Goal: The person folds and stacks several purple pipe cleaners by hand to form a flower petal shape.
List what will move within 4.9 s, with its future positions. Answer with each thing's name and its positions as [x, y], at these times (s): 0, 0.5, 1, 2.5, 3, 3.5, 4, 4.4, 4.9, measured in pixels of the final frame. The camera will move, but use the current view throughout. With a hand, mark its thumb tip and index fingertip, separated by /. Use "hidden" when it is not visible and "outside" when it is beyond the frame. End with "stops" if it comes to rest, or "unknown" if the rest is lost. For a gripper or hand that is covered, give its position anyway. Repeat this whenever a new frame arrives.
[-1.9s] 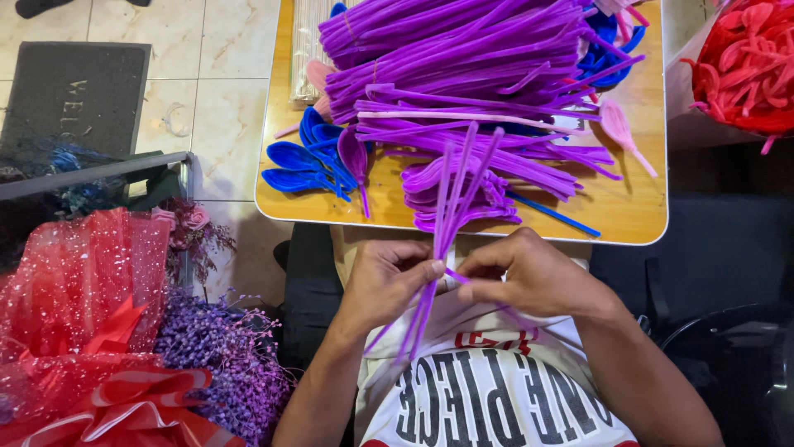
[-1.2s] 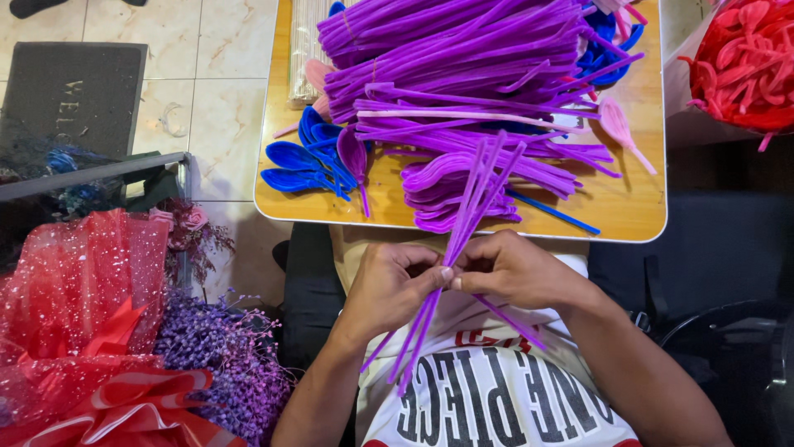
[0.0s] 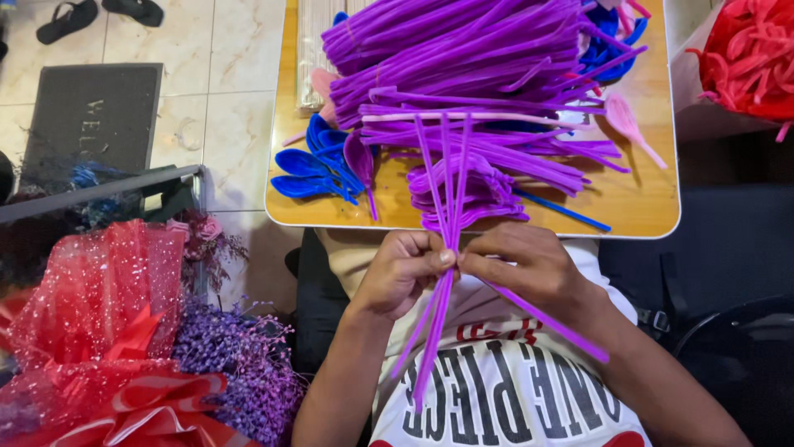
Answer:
small bunch of purple pipe cleaners: [450, 257] [451, 257] [457, 250] [457, 247] [460, 249] [461, 240] [456, 234] [449, 227] [454, 244]
left hand: [454, 255]/[449, 258] [456, 262]/[453, 257] [457, 252]/[456, 262] [456, 242]/[449, 257] [461, 245]/[453, 257] [461, 240]/[453, 251] [454, 228]/[457, 239] [452, 227]/[451, 232] [451, 239]/[449, 253]
right hand: [474, 277]/[457, 268] [461, 264]/[461, 268] [471, 248]/[479, 261] [475, 247]/[469, 249] [469, 251]/[470, 247] [465, 242]/[474, 245] [460, 239]/[465, 242] [455, 235]/[455, 238] [458, 255]/[464, 266]

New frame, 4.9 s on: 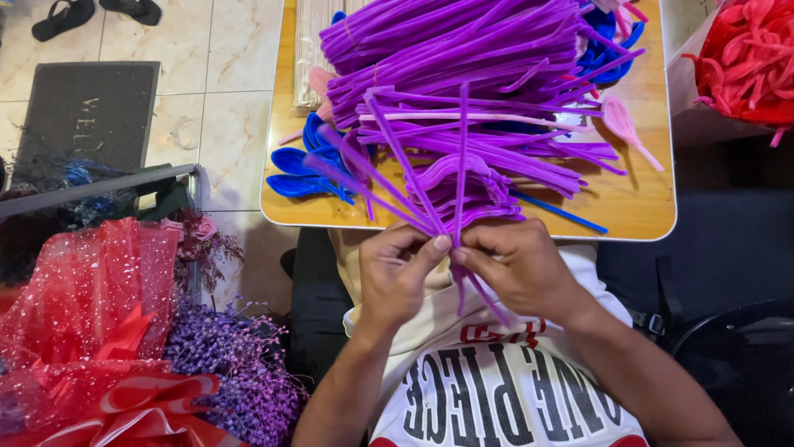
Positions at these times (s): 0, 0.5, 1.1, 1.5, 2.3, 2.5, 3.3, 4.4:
small bunch of purple pipe cleaners: [452, 243] [453, 238] [456, 234] [450, 246] [456, 261] [456, 242] [460, 239] [475, 265]
left hand: [448, 239]/[446, 252] [463, 242]/[452, 254] [453, 234]/[450, 237] [462, 255]/[472, 249] [453, 266]/[447, 271] [456, 246]/[454, 254] [455, 244]/[455, 240] [461, 237]/[467, 225]
right hand: [455, 254]/[461, 266] [449, 252]/[451, 264] [459, 238]/[458, 252] [465, 249]/[467, 250] [461, 267]/[481, 272] [457, 249]/[471, 264] [468, 242]/[467, 254] [474, 246]/[473, 251]

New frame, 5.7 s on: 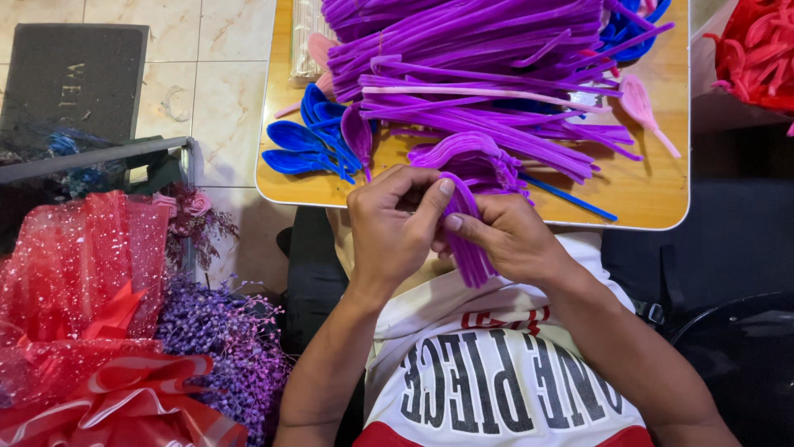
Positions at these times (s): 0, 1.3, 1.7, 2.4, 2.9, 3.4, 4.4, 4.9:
small bunch of purple pipe cleaners: [464, 230] [445, 202] [444, 199] [443, 186] [455, 192] [479, 217] [474, 258] [490, 275]
left hand: [445, 177]/[447, 181] [418, 152]/[422, 163] [412, 147]/[416, 156] [399, 131]/[406, 141] [418, 134]/[418, 147] [465, 152]/[458, 168] [460, 260]/[471, 243] [493, 294]/[510, 248]
right hand: [439, 224]/[445, 246] [452, 236]/[463, 264] [458, 236]/[462, 270] [470, 219]/[474, 258] [490, 225]/[493, 267] [491, 278]/[480, 296] [487, 278]/[503, 305] [497, 272]/[521, 307]

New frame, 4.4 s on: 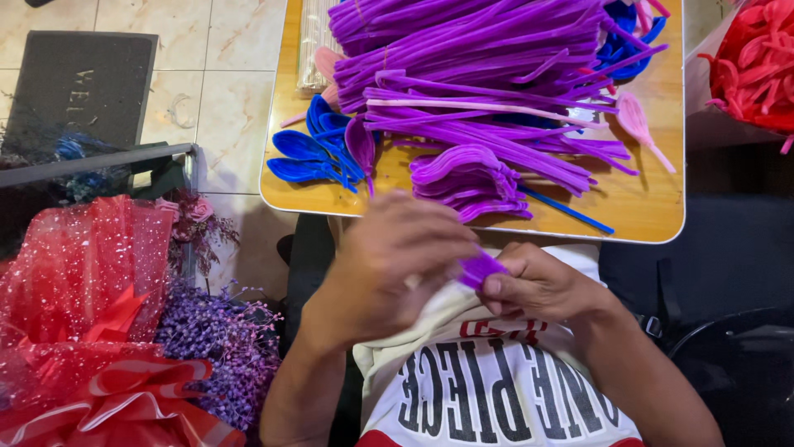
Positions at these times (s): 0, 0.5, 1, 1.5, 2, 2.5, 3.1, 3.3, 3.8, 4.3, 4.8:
small bunch of purple pipe cleaners: [474, 267] [490, 285] [498, 287] [493, 281] [495, 273] [502, 270] [495, 266] [487, 261] [484, 261] [496, 277] [510, 312]
left hand: [461, 269]/[471, 252] [492, 303]/[509, 258] [488, 303]/[508, 256] [500, 295]/[507, 252] [498, 286]/[507, 253] [491, 271]/[502, 262] [493, 264]/[497, 257] [483, 257]/[483, 258] [473, 259]/[470, 257] [483, 270]/[480, 274] [500, 304]/[494, 307]
right hand: [487, 287]/[502, 314] [496, 281]/[519, 316] [519, 277]/[517, 313] [498, 283]/[504, 305] [494, 275]/[498, 298] [508, 271]/[491, 258] [500, 274]/[500, 266] [488, 265]/[485, 260] [507, 254]/[494, 238] [509, 269]/[511, 280] [499, 274]/[507, 287]

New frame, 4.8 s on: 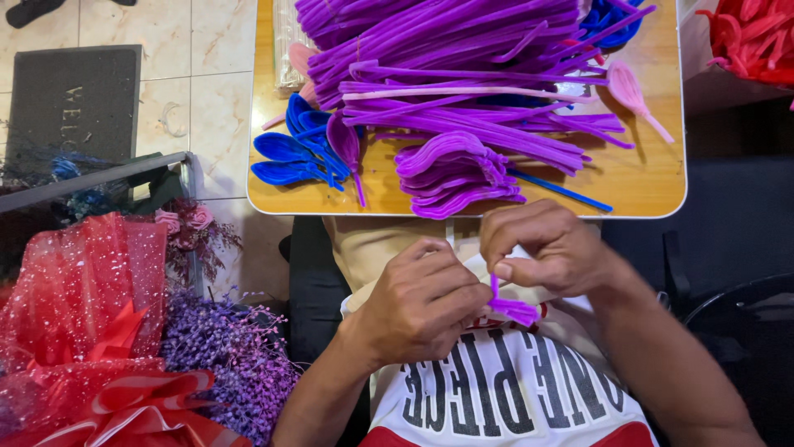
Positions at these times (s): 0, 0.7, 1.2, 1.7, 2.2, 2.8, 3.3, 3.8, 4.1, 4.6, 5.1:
small bunch of purple pipe cleaners: [499, 304] [499, 295] [475, 247] [449, 254] [459, 248] [483, 280] [470, 240] [452, 256] [468, 260] [451, 250] [472, 259]
left hand: [487, 297]/[483, 300] [481, 284]/[482, 291] [456, 249]/[463, 244] [460, 249]/[464, 249] [456, 251]/[457, 247] [474, 281]/[478, 281] [459, 246]/[460, 243] [458, 258]/[465, 260] [463, 261]/[465, 261] [460, 254]/[462, 243] [468, 262]/[470, 256]
right hand: [484, 266]/[495, 278] [481, 273]/[499, 282] [484, 235]/[475, 251] [465, 249]/[464, 249] [489, 247]/[485, 237] [476, 255]/[478, 265] [469, 244]/[475, 247] [464, 260]/[464, 257] [467, 258]/[473, 264] [490, 248]/[491, 245] [495, 250]/[489, 255]

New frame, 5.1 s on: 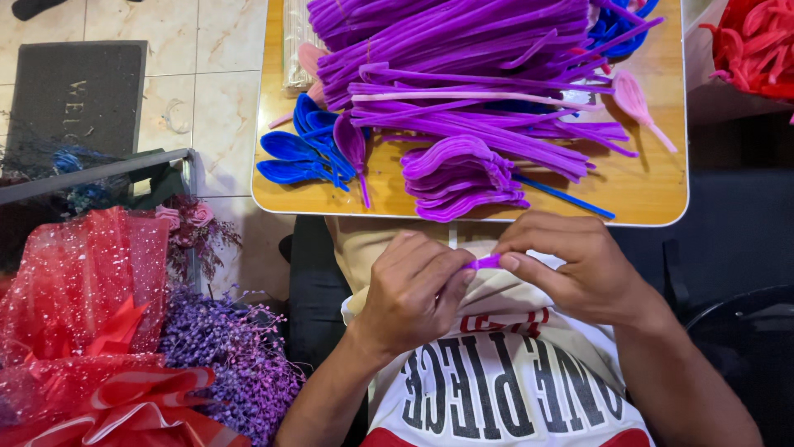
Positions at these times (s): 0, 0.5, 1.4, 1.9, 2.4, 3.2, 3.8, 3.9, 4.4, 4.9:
small bunch of purple pipe cleaners: [476, 263] [481, 246] [489, 276] [474, 236] [447, 305] [462, 268] [460, 249] [476, 258] [481, 264] [455, 272]
left hand: [473, 266]/[474, 261] [475, 244]/[469, 246] [484, 279]/[489, 282] [466, 241]/[469, 237] [473, 283]/[476, 292] [476, 261]/[483, 266] [473, 242]/[475, 244] [477, 258]/[481, 262] [478, 266]/[476, 263] [471, 271]/[473, 270]
right hand: [499, 255]/[493, 260] [490, 249]/[499, 262] [487, 270]/[486, 272] [485, 240]/[482, 251] [474, 282]/[476, 283] [483, 259]/[487, 265] [485, 242]/[489, 247] [487, 249]/[490, 254] [503, 243]/[504, 279] [493, 260]/[480, 272]

